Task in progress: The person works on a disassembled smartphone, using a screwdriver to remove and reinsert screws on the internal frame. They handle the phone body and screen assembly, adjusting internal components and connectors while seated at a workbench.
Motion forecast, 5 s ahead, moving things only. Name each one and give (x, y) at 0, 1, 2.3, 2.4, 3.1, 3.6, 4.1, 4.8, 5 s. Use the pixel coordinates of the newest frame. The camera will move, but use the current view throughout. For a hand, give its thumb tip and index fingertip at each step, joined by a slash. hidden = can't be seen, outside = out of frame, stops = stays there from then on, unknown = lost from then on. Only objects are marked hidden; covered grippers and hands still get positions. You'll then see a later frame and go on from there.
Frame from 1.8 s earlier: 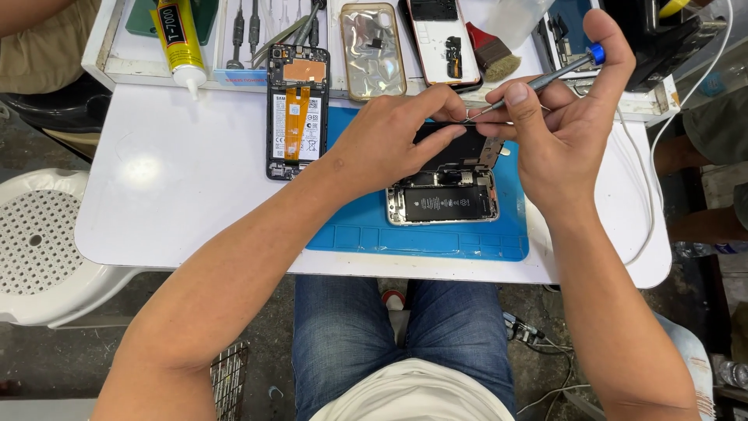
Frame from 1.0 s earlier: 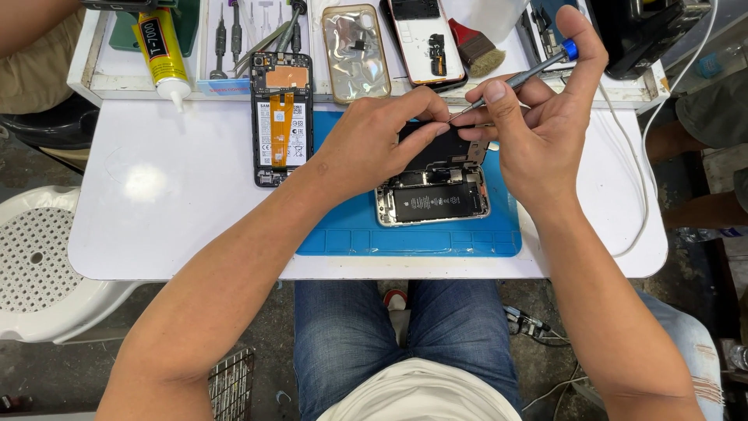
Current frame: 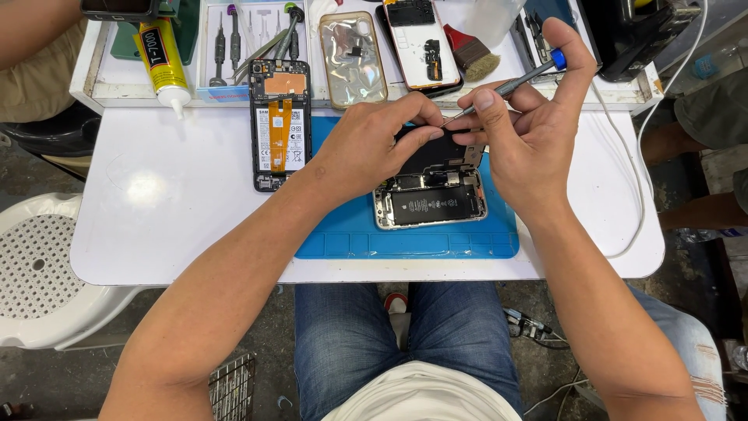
blue-capped precision screwdriver: (510, 87) (501, 139) (479, 147) (472, 150) (474, 141) (469, 140) outside (343, 18) (360, 8)
opened smartphone with black screen assembly: (436, 164) (429, 161) (424, 162) (425, 163) (426, 164) (423, 162) (424, 173) (416, 186) (415, 188)
left hand: (437, 134)/(438, 125) (428, 134)/(429, 116) (427, 132)/(426, 116) (426, 132)/(426, 117) (427, 133)/(427, 116) (426, 131)/(426, 120) (434, 153)/(439, 145) (429, 167)/(437, 154) (429, 166)/(434, 155)
right hand: (481, 90)/(541, 36) (474, 142)/(521, 91) (459, 160)/(493, 106) (469, 157)/(477, 117) (473, 143)/(464, 111) (453, 161)/(464, 110) (427, 15)/outside (336, 36)/outside (344, 30)/outside

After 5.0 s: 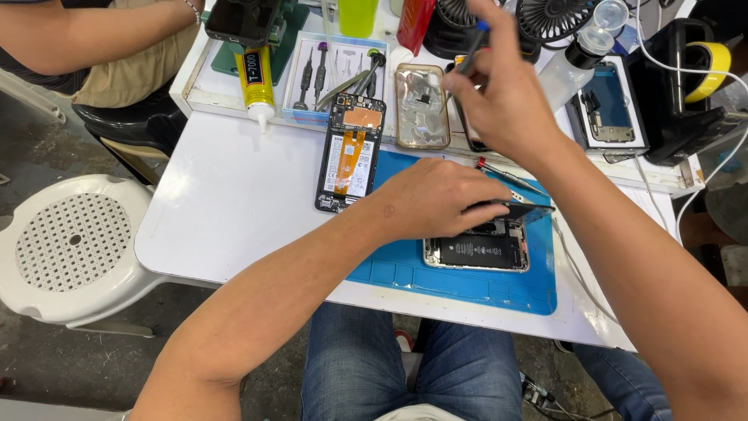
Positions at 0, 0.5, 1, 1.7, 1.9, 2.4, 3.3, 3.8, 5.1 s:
blue-capped precision screwdriver: (465, 62) (601, 146) (597, 146) (596, 151) (593, 152) (593, 151) (558, 209) (547, 211) (538, 213)
opened smartphone with black screen assembly: (484, 227) (498, 210) (508, 210) (508, 210) (507, 211) (506, 209) (496, 205) stops
left hand: (503, 209)/(506, 200) (510, 186)/(510, 166) (517, 187)/(517, 171) (514, 181)/(514, 174) (514, 181)/(515, 175) (513, 181)/(512, 174) (498, 175)/(499, 167) stops
right hand: (445, 78)/(471, 7) (573, 145)/(654, 103) (573, 144)/(639, 101) (573, 147)/(641, 107) (572, 150)/(639, 108) (571, 149)/(638, 108) (535, 207)/(583, 173) (525, 210)/(573, 179) (518, 219)/(562, 182)

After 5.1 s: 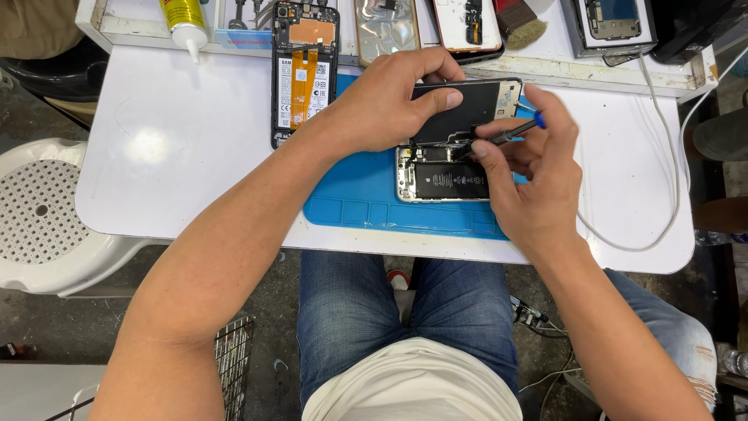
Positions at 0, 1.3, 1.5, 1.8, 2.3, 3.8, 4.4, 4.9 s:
blue-capped precision screwdriver: (504, 137) (492, 138) (527, 127) (576, 113) (475, 210) outside outside outside
opened smartphone with black screen assembly: (453, 133) (454, 142) (458, 142) (461, 140) (447, 138) (441, 155) (445, 152) (455, 149)
small dark metal bracket: (388, 3) (388, 3) (388, 3) (388, 3) (388, 3) (388, 3) (371, 4) (376, 3)
left hand: (458, 94)/(463, 84) (469, 110)/(481, 98) (468, 111)/(478, 100) (466, 112)/(477, 95) (450, 108)/(457, 91) (433, 136)/(451, 133) (439, 134)/(455, 132) (443, 134)/(457, 128)
right hand: (483, 146)/(530, 94) (478, 152)/(504, 95) (505, 140)/(586, 64) (553, 122)/(573, 81) (461, 205)/(462, 180) outside (382, 4)/outside (389, 1)/outside

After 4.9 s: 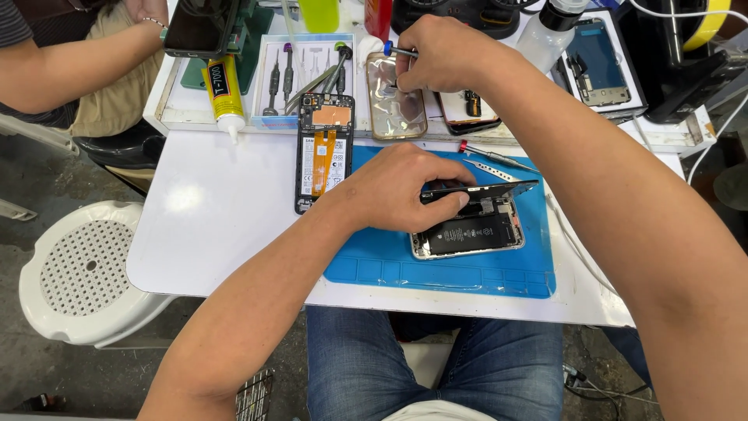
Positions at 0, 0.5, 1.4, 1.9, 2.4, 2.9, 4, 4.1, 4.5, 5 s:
blue-capped precision screwdriver: (407, 53) (408, 51) (497, 151) (560, 220) (562, 222) (562, 223) (559, 222) (539, 230) (473, 218) (465, 226)
opened smartphone with black screen assembly: (473, 209) (475, 207) (472, 205) (469, 197) (471, 198) (470, 198) (466, 199) (466, 200) (470, 191) (469, 193)
small dark metal bracket: (397, 87) (398, 83) (461, 172) (499, 226) (505, 223) (509, 224) (501, 226) (478, 236) hidden hidden
left hand: (462, 197)/(474, 189) (463, 195)/(474, 188) (461, 190)/(474, 181) (457, 178)/(468, 166) (459, 178)/(469, 170) (458, 177)/(468, 171) (457, 178)/(465, 163) (457, 177)/(463, 174) (457, 176)/(449, 185) (460, 176)/(437, 187)

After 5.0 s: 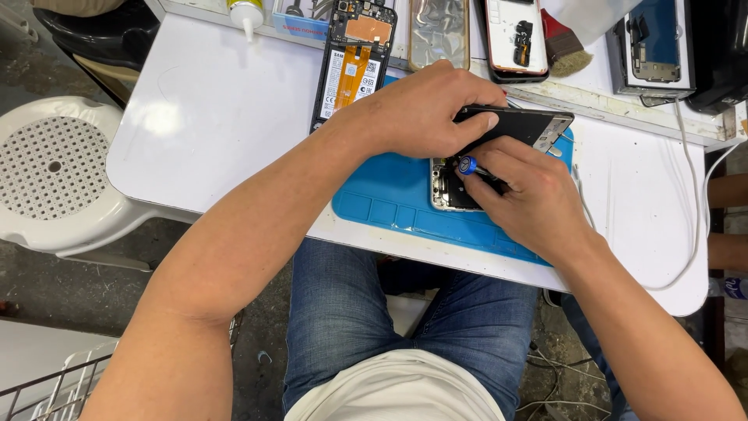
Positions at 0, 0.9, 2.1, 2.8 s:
blue-capped precision screwdriver: (486, 177) (472, 185) (473, 221) (474, 221)
opened smartphone with black screen assembly: (500, 140) (499, 141) (504, 149) (516, 149)
left hand: (495, 119)/(467, 128) (494, 122)/(477, 132) (456, 143)/(517, 110) (461, 145)/(523, 109)
right hand: (467, 170)/(473, 171) (474, 175)/(465, 167) (462, 217)/(460, 167) (458, 215)/(462, 167)

